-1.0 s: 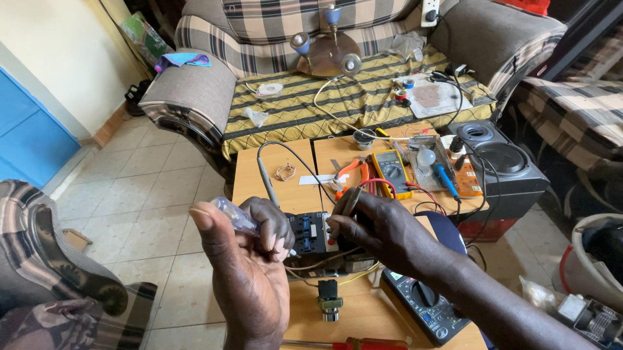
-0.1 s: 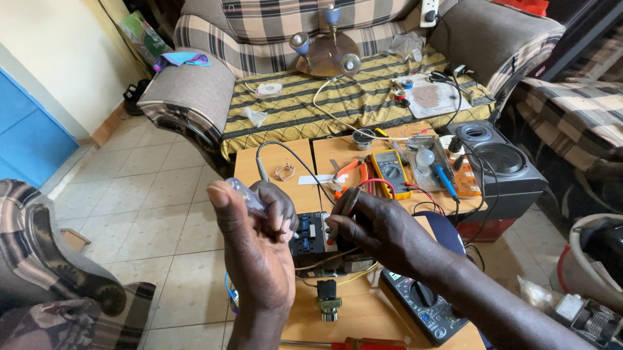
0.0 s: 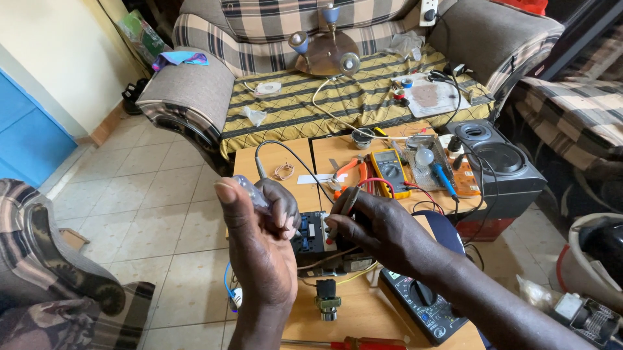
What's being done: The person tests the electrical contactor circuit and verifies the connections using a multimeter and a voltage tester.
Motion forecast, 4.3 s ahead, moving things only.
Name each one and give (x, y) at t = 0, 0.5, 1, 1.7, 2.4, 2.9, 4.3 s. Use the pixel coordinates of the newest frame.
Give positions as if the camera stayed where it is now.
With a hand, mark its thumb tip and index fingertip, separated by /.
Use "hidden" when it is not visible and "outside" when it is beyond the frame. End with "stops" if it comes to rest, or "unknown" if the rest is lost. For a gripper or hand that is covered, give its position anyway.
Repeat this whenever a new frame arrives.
clear-handled voltage tester screwdriver: (263, 205) (278, 203) (283, 205) (285, 203) (286, 202) (274, 209) (226, 313)
left hand: (222, 190)/(277, 223) (250, 180)/(289, 223) (263, 178)/(285, 216) (264, 176)/(286, 214) (265, 177)/(285, 212) (243, 202)/(290, 222) (202, 292)/(242, 308)
right hand: (330, 220)/(337, 225) (329, 221)/(338, 227) (329, 221)/(337, 226) (330, 221)/(338, 224) (332, 220)/(338, 224) (331, 220)/(338, 227) (362, 330)/(367, 336)

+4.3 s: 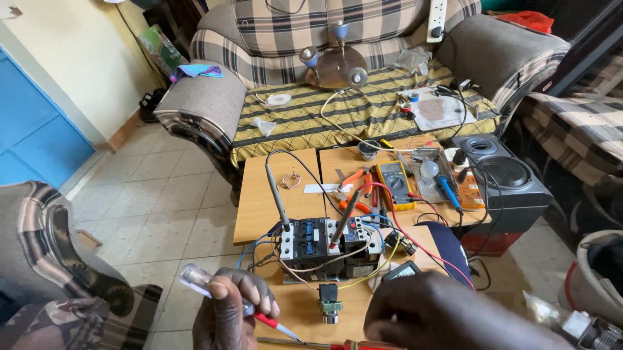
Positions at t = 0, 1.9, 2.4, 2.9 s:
clear-handled voltage tester screwdriver: (241, 305) (274, 342) (288, 337) (252, 314)
left hand: (221, 284)/(256, 302) (268, 307)/(275, 320) (280, 313)/(291, 326) (225, 301)/(252, 305)

